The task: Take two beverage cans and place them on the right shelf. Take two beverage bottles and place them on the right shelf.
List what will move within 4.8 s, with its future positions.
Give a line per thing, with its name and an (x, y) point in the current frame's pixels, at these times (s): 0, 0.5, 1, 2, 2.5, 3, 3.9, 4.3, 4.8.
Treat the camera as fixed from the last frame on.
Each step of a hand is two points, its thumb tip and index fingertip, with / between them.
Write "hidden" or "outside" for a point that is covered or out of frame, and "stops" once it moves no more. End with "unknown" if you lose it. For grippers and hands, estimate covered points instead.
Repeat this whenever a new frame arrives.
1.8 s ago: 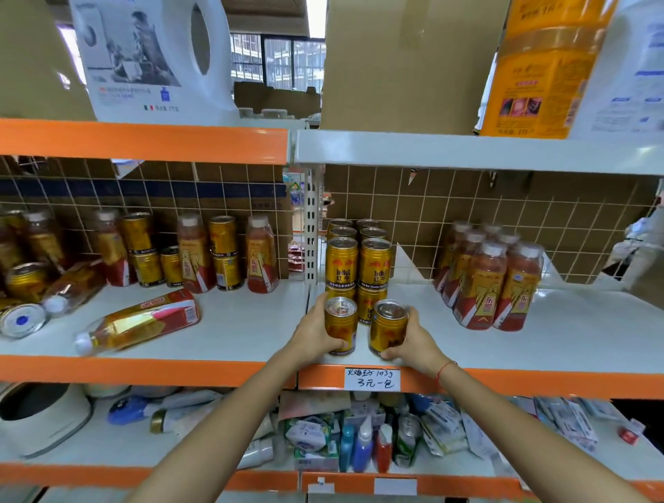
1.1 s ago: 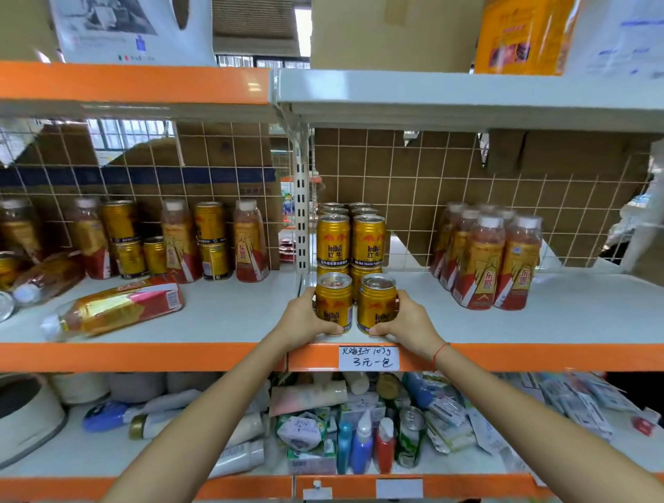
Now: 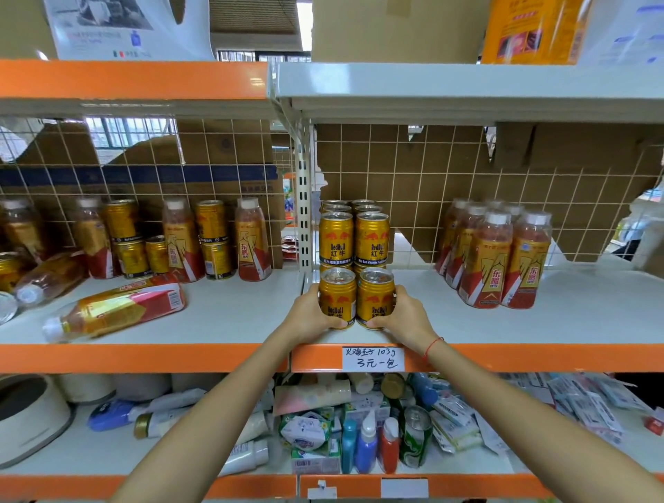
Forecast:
left hand: (349, 322)/(330, 285) (350, 321)/(329, 288) (344, 298)/(321, 260) (215, 308)/(202, 282) (38, 338)/(36, 312) outside (44, 282)/(44, 265) (100, 263)/(100, 248) (134, 252)/(132, 238)
right hand: (365, 319)/(385, 295) (366, 321)/(386, 294) (372, 299)/(386, 267) (288, 300)/(286, 271) (146, 309)/(150, 275) (9, 318)/(12, 292) (148, 272)/(152, 255) (194, 263)/(198, 249) (212, 258)/(225, 243)

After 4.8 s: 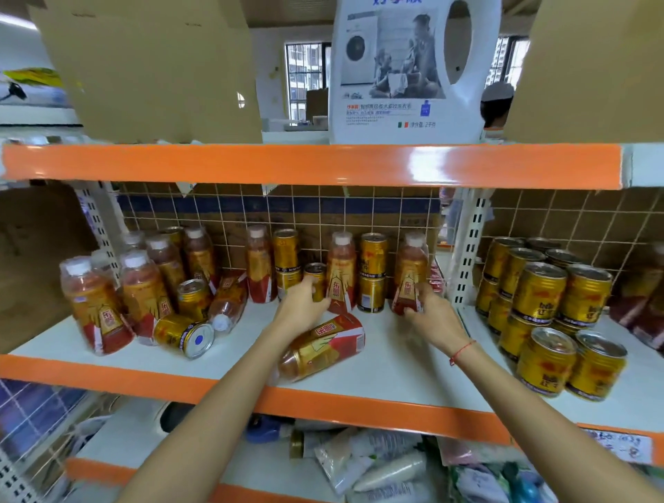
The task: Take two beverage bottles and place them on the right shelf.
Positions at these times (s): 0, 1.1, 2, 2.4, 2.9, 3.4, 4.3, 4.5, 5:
orange drink bottle with white cap: (341, 271) (342, 270) (339, 274) (342, 274) (343, 270) (342, 275) (369, 353) (415, 380) outside
orange drink bottle with white cap: (411, 273) (411, 273) (409, 283) (409, 284) (403, 281) (416, 280) (486, 367) (550, 407) outside
left hand: (328, 296)/(319, 279) (353, 277)/(331, 256) (356, 287)/(326, 255) (357, 271)/(321, 244) (357, 268)/(320, 240) (360, 268)/(322, 238) (393, 351)/(351, 311) (446, 379)/(394, 330) outside/(630, 354)
right hand: (405, 307)/(411, 289) (394, 290)/(424, 274) (385, 298)/(421, 275) (391, 281)/(424, 267) (381, 279)/(421, 260) (396, 281)/(430, 259) (459, 367)/(514, 339) (516, 403)/(582, 372) outside

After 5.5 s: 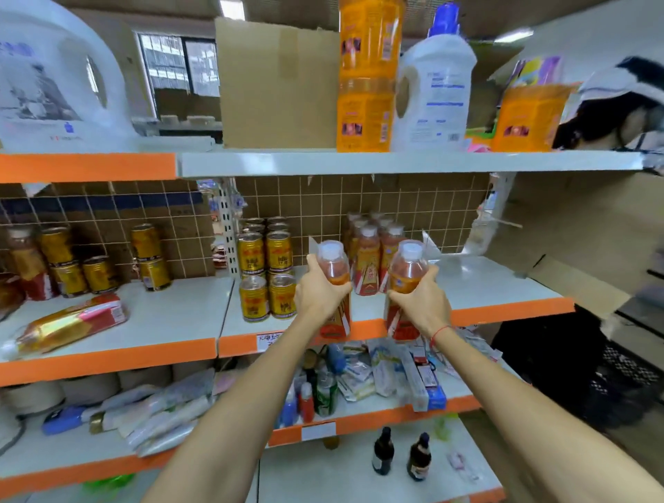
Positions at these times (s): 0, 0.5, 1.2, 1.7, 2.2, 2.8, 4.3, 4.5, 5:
orange drink bottle with white cap: (333, 289) (362, 269) (378, 273) (377, 273) (371, 276) (375, 274) stops
orange drink bottle with white cap: (406, 289) (426, 270) (410, 271) (409, 272) (406, 272) stops
left hand: (351, 280)/(319, 264) (376, 261)/(344, 241) (386, 265)/(359, 254) (389, 269)/(356, 253) (376, 310)/(355, 274) (381, 304)/(361, 271) (385, 301)/(364, 270) (385, 302)/(364, 270) (384, 293)/(363, 265)
right hand: (386, 289)/(422, 271) (410, 269)/(439, 256) (399, 271)/(419, 254) (401, 279)/(415, 255) (401, 305)/(412, 277) (394, 303)/(407, 277) (396, 300)/(405, 272) (393, 298)/(406, 271) (400, 287)/(408, 264)

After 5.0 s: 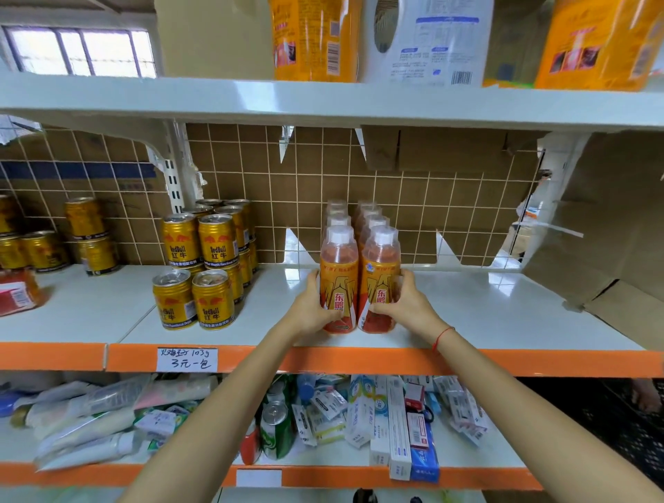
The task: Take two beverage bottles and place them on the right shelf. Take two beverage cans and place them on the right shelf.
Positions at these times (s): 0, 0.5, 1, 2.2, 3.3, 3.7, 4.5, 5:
left hand: (344, 310)/(324, 268) (316, 251)/(307, 232) (180, 301)/(174, 282) outside outside outside outside (5, 218)/outside
right hand: (369, 305)/(390, 273) (364, 255)/(377, 227) (260, 295)/(268, 253) outside outside outside (50, 244)/(77, 228) (62, 222)/(99, 199)

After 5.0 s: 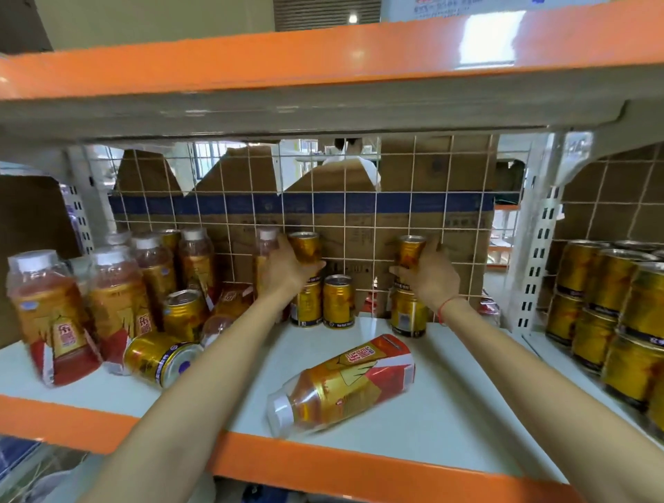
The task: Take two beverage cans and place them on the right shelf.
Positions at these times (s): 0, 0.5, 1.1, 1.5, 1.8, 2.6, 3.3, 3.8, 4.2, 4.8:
gold Red Bull can: (305, 254) (307, 255) (310, 254) (310, 254) (312, 252) (358, 271) (369, 323) (472, 378) outside outside
gold Red Bull can: (411, 261) (411, 260) (412, 260) (410, 261) (414, 258) (456, 277) (498, 336) outside outside outside
left hand: (324, 260)/(287, 235) (317, 266)/(287, 230) (325, 268)/(294, 229) (329, 255)/(293, 226) (330, 254)/(298, 224) (383, 269)/(346, 235) (402, 328)/(352, 270) (528, 395)/(454, 314) outside outside
right hand: (390, 267)/(427, 239) (392, 267)/(424, 235) (393, 267)/(424, 239) (389, 264)/(424, 238) (394, 262)/(424, 238) (431, 281)/(457, 244) (467, 344)/(519, 282) (656, 441)/outside outside outside

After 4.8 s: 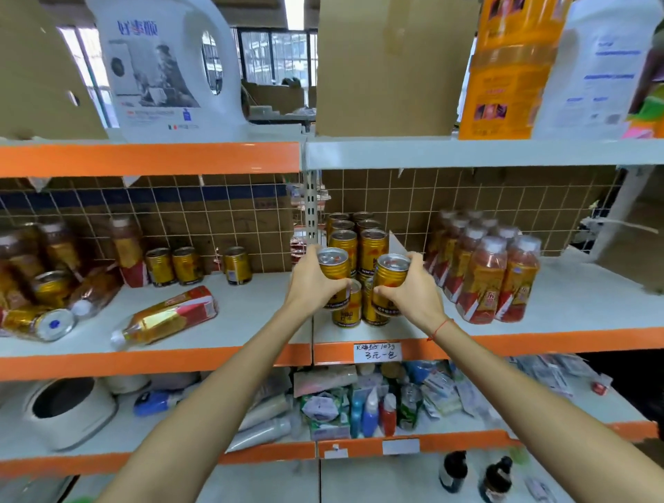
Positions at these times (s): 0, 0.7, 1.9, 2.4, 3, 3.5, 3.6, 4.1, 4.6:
gold Red Bull can: (333, 277) (349, 267) stops
gold Red Bull can: (390, 283) (388, 271) (382, 269) (383, 269) (382, 269) (382, 270) (383, 270) (385, 262) (385, 262)
left hand: (356, 281)/(324, 248) (367, 267)/(338, 237) (359, 297)/(341, 269) (362, 294)/(339, 269) (362, 293)/(337, 267) (362, 294)/(340, 269) (362, 292)/(335, 265) (342, 252)/(317, 234) (286, 260)/(270, 244)
right hand: (374, 287)/(402, 259) (373, 273)/(399, 241) (371, 292)/(387, 266) (370, 290)/(385, 267) (370, 290)/(386, 266) (369, 290)/(386, 266) (370, 287)/(388, 262) (372, 255)/(390, 226) (331, 265)/(341, 237)

